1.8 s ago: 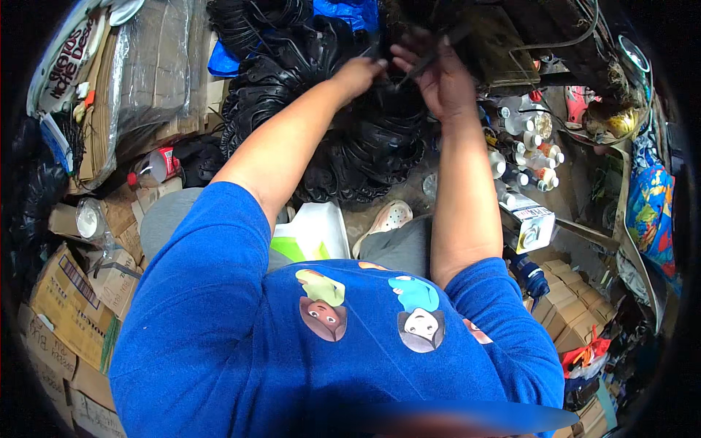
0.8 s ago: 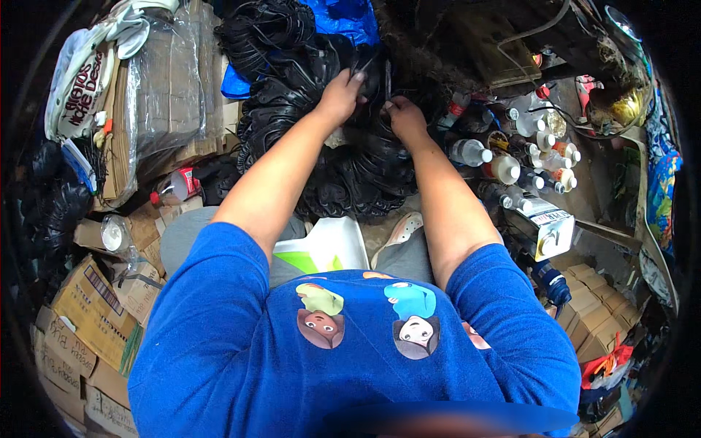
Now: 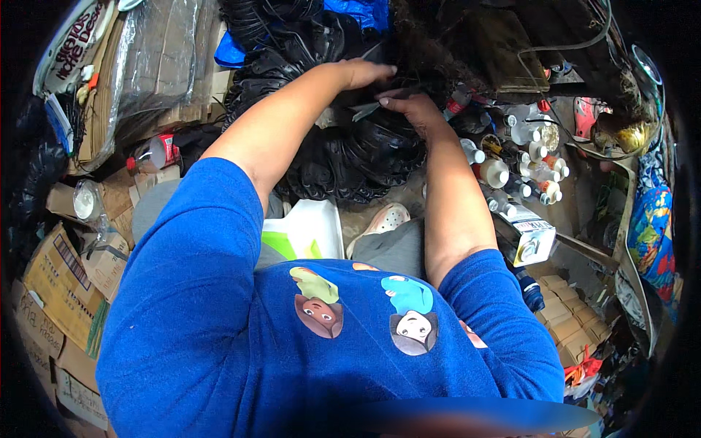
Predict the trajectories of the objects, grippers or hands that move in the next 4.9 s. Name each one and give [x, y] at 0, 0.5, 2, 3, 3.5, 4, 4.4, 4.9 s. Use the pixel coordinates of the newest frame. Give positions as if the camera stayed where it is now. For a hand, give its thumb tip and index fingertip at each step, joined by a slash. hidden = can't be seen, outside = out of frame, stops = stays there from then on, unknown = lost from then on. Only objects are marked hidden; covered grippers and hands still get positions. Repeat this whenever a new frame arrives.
large ring-shaped bundle of black rubber pieces: [331, 120] [331, 120] [317, 94] [296, 100] [318, 131] [317, 113] [340, 121] [309, 135]
short black rubber tie strip: [383, 99] [396, 89] [329, 106] [304, 121] [382, 119] [335, 117] [373, 136] [406, 130]
left hand: [393, 73]/[383, 75] [397, 80]/[379, 80] [318, 42]/[319, 58] [292, 2]/[293, 12] [347, 44]/[355, 57] [318, 3]/[319, 13] [359, 46]/[360, 53] [394, 108]/[399, 93]
right hand: [383, 105]/[382, 100] [395, 94]/[401, 90] [293, 148]/[314, 154] [260, 189]/[286, 199] [424, 118]/[431, 119] [336, 170]/[349, 171] [385, 179]/[380, 190] [430, 136]/[424, 145]

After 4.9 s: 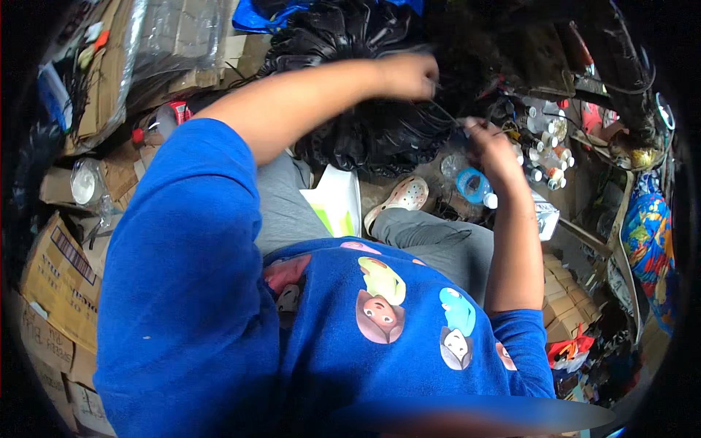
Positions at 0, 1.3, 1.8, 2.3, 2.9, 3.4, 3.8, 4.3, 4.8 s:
large ring-shaped bundle of black rubber pieces: [356, 107] [371, 95] [371, 95] [371, 95] [378, 84] [368, 82] [364, 89] stops
short black rubber tie strip: [444, 111] [441, 77] [414, 69] [416, 70] [401, 67] [463, 54] [447, 64] [439, 64] [447, 68]
left hand: [433, 88]/[435, 74] [454, 62]/[442, 62] [398, 72]/[405, 72] [420, 51]/[419, 61] [390, 5]/[387, 11] [459, 51]/[449, 47] [403, 82]/[433, 67] [407, 72]/[413, 62] [413, 73]/[410, 69]
right hand: [469, 120]/[459, 126] [410, 71]/[411, 65] [412, 87]/[417, 79] [422, 75]/[428, 70] [452, 74]/[437, 83] [410, 75]/[407, 65] [419, 73]/[410, 73] stops

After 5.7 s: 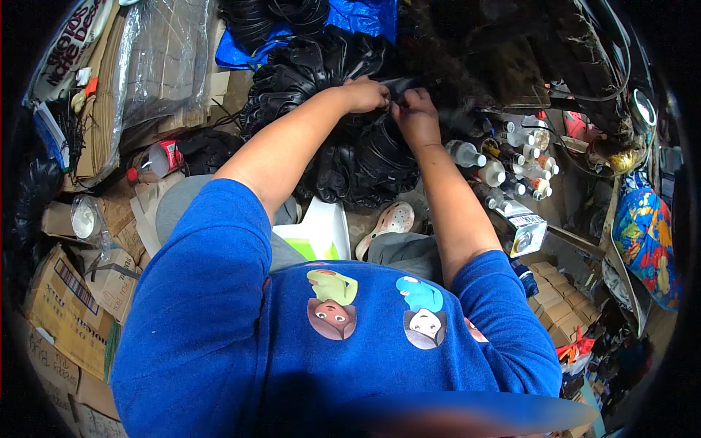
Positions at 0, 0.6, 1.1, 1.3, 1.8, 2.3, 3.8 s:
large ring-shaped bundle of black rubber pieces: [342, 123] [346, 120] [335, 111] [336, 111] [344, 121] [345, 126] outside
short black rubber tie strip: [392, 101] [395, 124] [390, 107] [392, 108] [377, 104] [359, 117] hidden
left hand: [389, 104]/[385, 100] [388, 93]/[386, 91] [330, 74]/[324, 66] [265, 118]/[264, 107] [355, 98]/[337, 82] [336, 106]/[331, 114] unknown
right hand: [395, 105]/[402, 98] [385, 128]/[398, 124] [369, 127]/[386, 128] [370, 126]/[384, 131] [357, 121]/[371, 128] [333, 131]/[345, 138] outside

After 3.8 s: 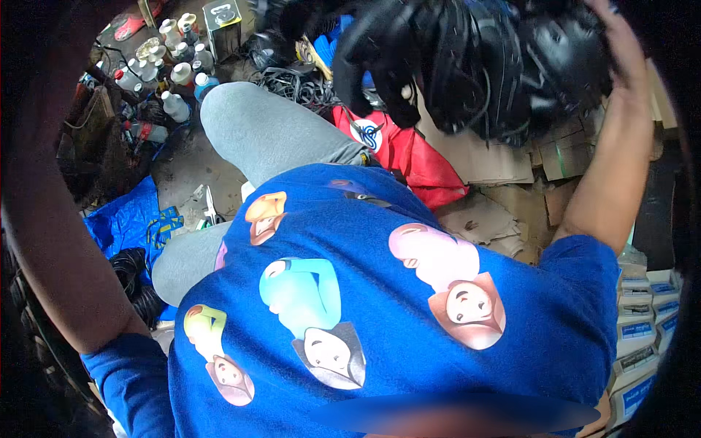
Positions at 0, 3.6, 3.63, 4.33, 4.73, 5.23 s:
bunch of long black rubber strips: hidden [114, 189] [113, 194] [112, 213] [138, 197] [164, 254]
right hand: [580, 6]/[574, 6] [267, 133]/[245, 119] [268, 135]/[251, 122] [254, 127]/[249, 123] [252, 119]/[238, 105] [130, 64]/[138, 76]

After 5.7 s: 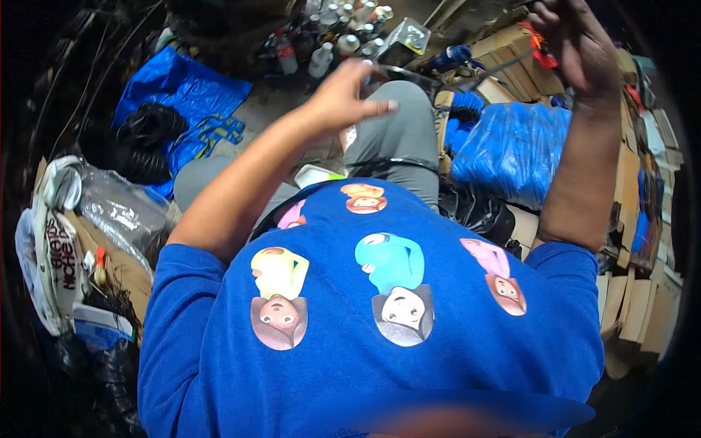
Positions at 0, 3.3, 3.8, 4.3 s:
bunch of long black rubber strips: [411, 77] [208, 121] [216, 106] [263, 156]
left hand: [389, 109]/[384, 73] outside [168, 76]/[168, 74] [109, 115]/[116, 128]

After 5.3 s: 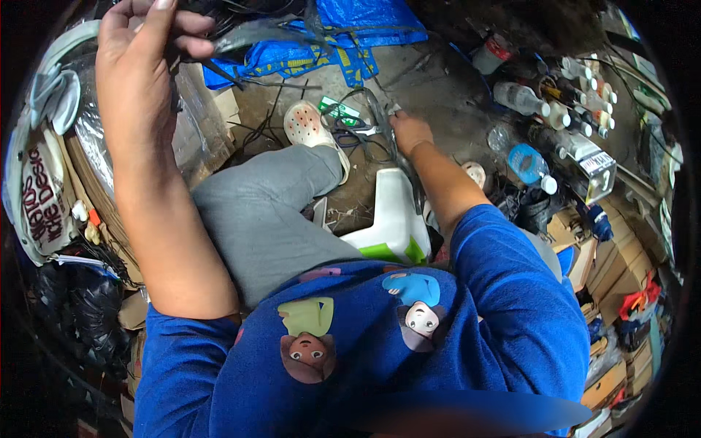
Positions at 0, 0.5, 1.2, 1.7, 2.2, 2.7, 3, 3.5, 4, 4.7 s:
bunch of long black rubber strips: [274, 35] [255, 25] [356, 224] [382, 247] [383, 236] [361, 314] [359, 324] [363, 320] [365, 234] [401, 235]
blue-handled scissors: [359, 134] [372, 131] [452, 391] [425, 396] [434, 413] [412, 425] [400, 429] outside [524, 263] [454, 152]
left hand: outside/[168, 2] outside [453, 217]/[462, 173] [465, 218]/[477, 205] [449, 221]/[465, 187] [367, 339]/[486, 254] [361, 354]/[487, 276] [367, 350]/[486, 277] [371, 233]/[417, 190] unknown
right hand: [398, 126]/[398, 124] [405, 128]/[405, 124] [608, 250]/[604, 221] [484, 283]/[476, 223] [466, 273]/[465, 228] [474, 356]/[467, 293] [467, 357]/[453, 289] [449, 365]/[437, 294] [515, 201]/[502, 186] [449, 150]/[458, 153]

